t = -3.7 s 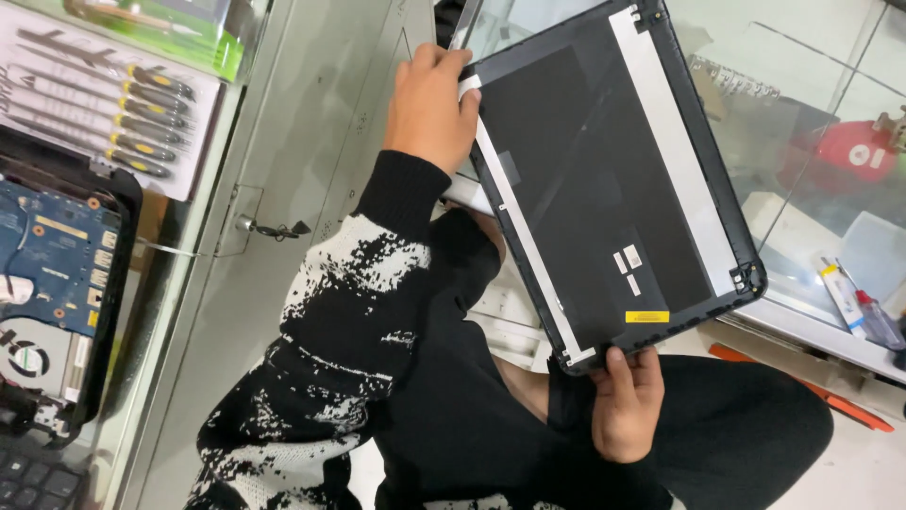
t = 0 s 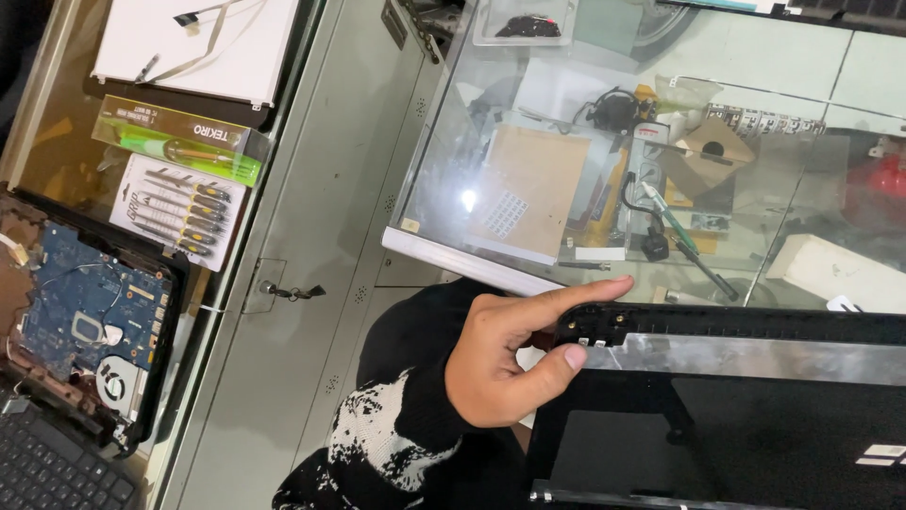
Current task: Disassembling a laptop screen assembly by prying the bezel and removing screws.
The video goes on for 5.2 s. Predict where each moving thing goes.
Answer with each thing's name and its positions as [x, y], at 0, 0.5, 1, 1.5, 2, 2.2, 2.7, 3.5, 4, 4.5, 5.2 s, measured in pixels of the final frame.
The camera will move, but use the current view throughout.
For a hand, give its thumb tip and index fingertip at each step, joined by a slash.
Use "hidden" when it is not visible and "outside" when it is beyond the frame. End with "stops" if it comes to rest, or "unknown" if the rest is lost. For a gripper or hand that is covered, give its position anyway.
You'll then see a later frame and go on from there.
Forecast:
black laptop screen back cover: [750, 418] [760, 412] [748, 400] [678, 363] [630, 339] [621, 315] [608, 298] [607, 278] [604, 275] [598, 266] [557, 260]
left hand: [586, 348]/[615, 287] [598, 337]/[618, 290] [580, 309]/[591, 272] [570, 201]/[568, 183] [556, 174]/[561, 159] [551, 177]/[552, 151] [592, 247]/[594, 171] [586, 229]/[566, 158] [580, 229]/[560, 158] [577, 221]/[573, 144] [571, 219]/[600, 137]

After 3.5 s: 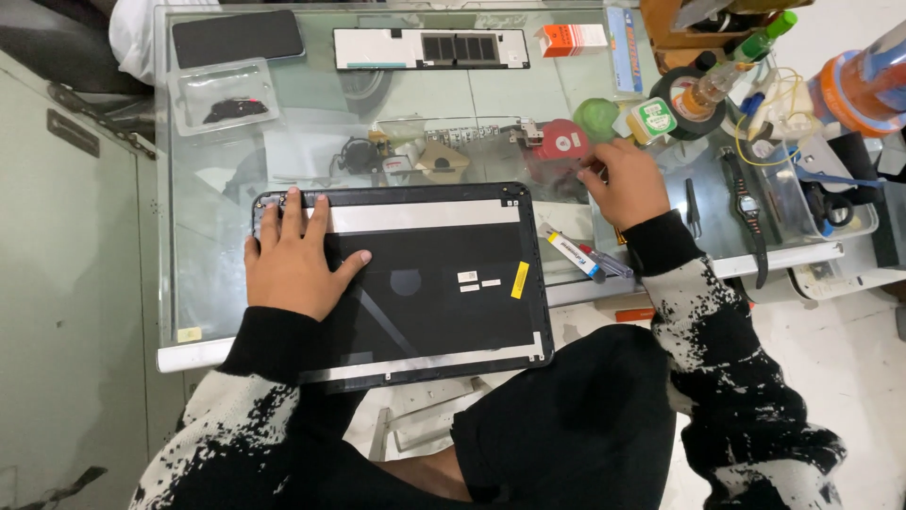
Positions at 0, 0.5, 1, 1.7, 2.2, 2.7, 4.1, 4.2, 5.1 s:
black laptop screen back cover: [402, 286] [399, 285] [392, 280] [358, 291] [355, 285] [352, 278] [345, 272] stops
left hand: [365, 255]/[321, 204] [361, 257]/[317, 206] [356, 252]/[323, 191] [351, 252]/[342, 179] [430, 266]/[443, 210] [476, 307]/[497, 265] stops
right hand: [587, 172]/[588, 165] [591, 185]/[591, 180] [584, 180]/[593, 180] [579, 179]/[587, 175] [607, 183]/[612, 183] [527, 267]/[531, 269] stops

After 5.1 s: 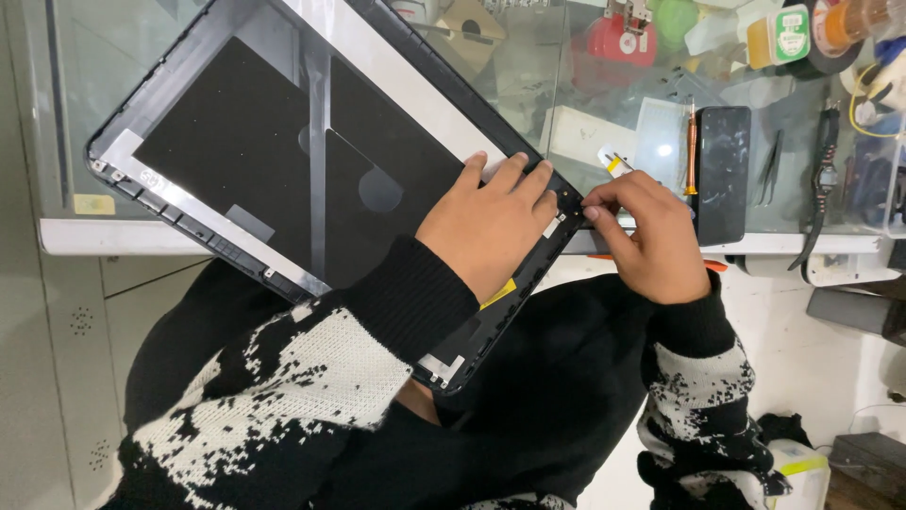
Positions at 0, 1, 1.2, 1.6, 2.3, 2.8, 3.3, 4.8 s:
black laptop screen back cover: [337, 163] [335, 160] [336, 160] [333, 161] [331, 160] [334, 163] [346, 169] [359, 181]
left hand: [505, 234]/[546, 195] [515, 224]/[548, 195] [517, 227]/[550, 196] [516, 231]/[549, 198] [512, 234]/[544, 201] [529, 251]/[565, 214] [568, 208]/[575, 212] [596, 205]/[587, 193]
right hand: [590, 208]/[585, 206] [585, 221]/[585, 209] [590, 215]/[586, 208] [588, 216]/[584, 209] [584, 218]/[584, 209] [615, 212]/[607, 205] [693, 191]/[697, 181] [632, 156]/[638, 154]

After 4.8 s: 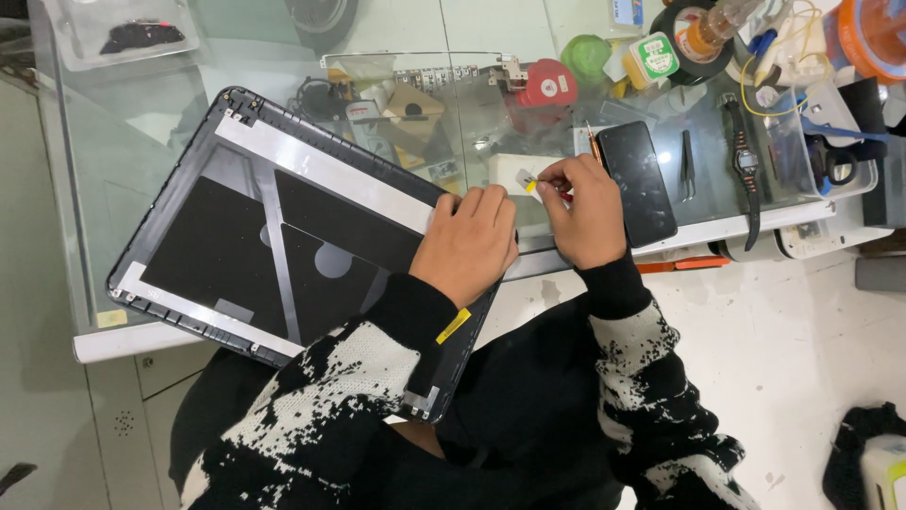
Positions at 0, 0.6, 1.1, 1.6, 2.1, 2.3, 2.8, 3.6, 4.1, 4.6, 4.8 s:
black laptop screen back cover: [311, 255] [310, 254] [316, 254] [313, 255] [325, 257] [325, 257] [325, 257] [325, 257] [314, 247] [299, 247] [294, 248]
screwdriver with clear handle and red collar: [582, 206] [582, 206] [564, 199] [586, 225] [611, 255] [571, 304] [587, 295] [587, 292] [597, 250] [565, 230] [558, 229]
left hand: [508, 232]/[499, 223] [496, 205]/[482, 206] [502, 223]/[492, 219] [514, 228]/[511, 215] [422, 156]/[434, 179] [432, 182]/[442, 203] [508, 256]/[510, 243] [513, 258]/[518, 245] [462, 266]/[479, 229] [457, 262]/[484, 233] [457, 258]/[481, 233]
right hand: [540, 184]/[543, 181] [678, 122]/[678, 127] [551, 204]/[549, 187] [543, 182]/[548, 185] [612, 232]/[618, 206] [564, 303]/[554, 260] [589, 304]/[608, 291] [591, 294]/[606, 289] [602, 255]/[605, 246] [570, 236]/[558, 228] [561, 238]/[549, 228]

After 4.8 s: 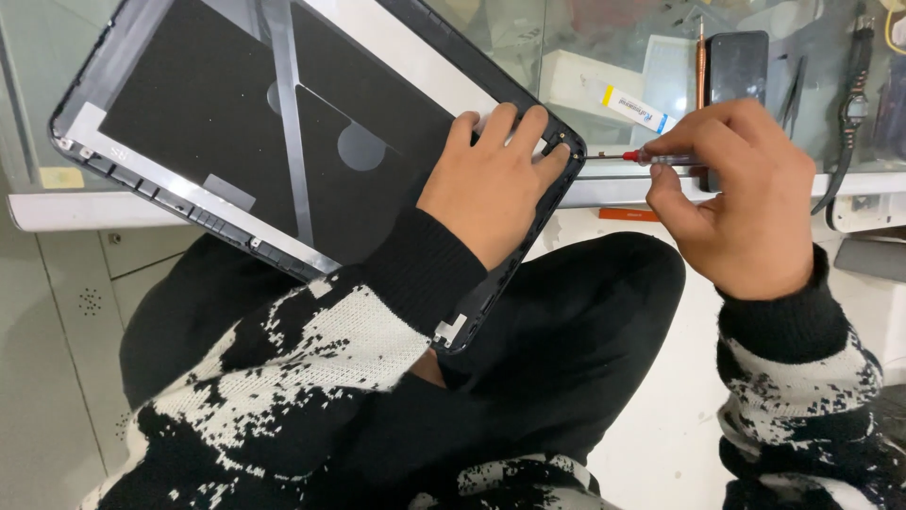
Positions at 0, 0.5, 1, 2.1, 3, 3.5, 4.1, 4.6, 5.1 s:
black laptop screen back cover: [323, 125] [306, 123] [293, 146] [294, 166] [295, 167] [291, 159] [312, 124] [341, 129] [343, 129]
screwdriver with clear handle and red collar: [651, 157] [641, 151] [633, 151] [623, 144] [615, 142] [617, 137] [606, 151] [611, 152] [602, 150]
left hand: [521, 173]/[556, 147] [523, 177]/[552, 143] [520, 169]/[543, 148] [524, 173]/[537, 152] [523, 182]/[533, 156] [519, 176]/[533, 154] [517, 169]/[545, 154] [548, 146]/[560, 150] [558, 156]/[563, 153]
right hand: [666, 168]/[655, 153] [657, 156]/[648, 148] [654, 157]/[648, 147] [659, 136]/[642, 122] [624, 133]/[675, 130] [617, 111]/[672, 124] [608, 126]/[658, 124] [638, 121]/[671, 139] [675, 126]/[662, 133]

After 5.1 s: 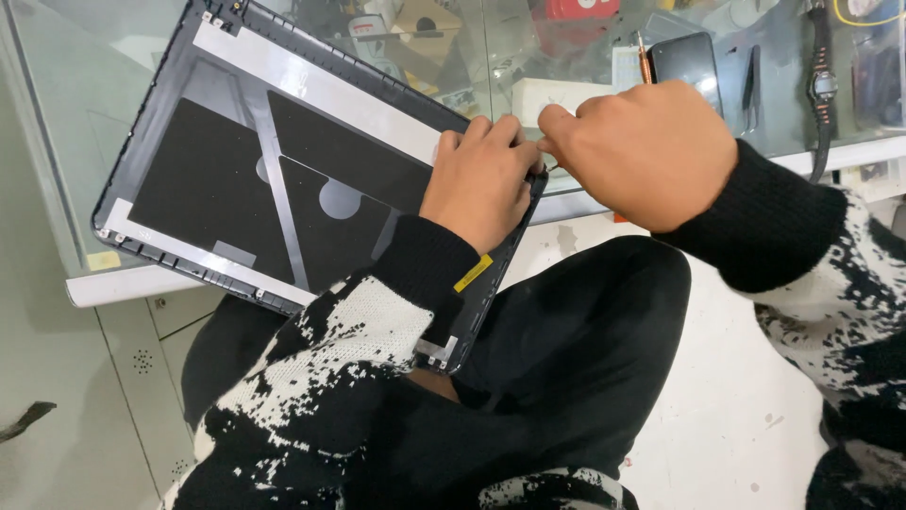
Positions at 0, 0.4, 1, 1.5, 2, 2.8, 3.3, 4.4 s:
black laptop screen back cover: [320, 184] [338, 189] [342, 190] [333, 189] [342, 191] [335, 196] [321, 183] [312, 181]
screwdriver with clear handle and red collar: [552, 167] [561, 170] [565, 162] [581, 161] [659, 178] [667, 154] [596, 170] [576, 163]
left hand: [519, 177]/[524, 174] [529, 167]/[526, 171] [523, 158]/[528, 166] [532, 161]/[527, 170] [546, 156]/[547, 181] [521, 171]/[521, 146] [514, 169]/[524, 153] [490, 155]/[516, 151]
right hand: [615, 136]/[600, 145] [579, 184]/[574, 161] [577, 162]/[607, 147] [591, 171]/[598, 156] [658, 184]/[668, 171] [660, 158]/[675, 142] [605, 175]/[604, 161] [576, 158]/[600, 155]

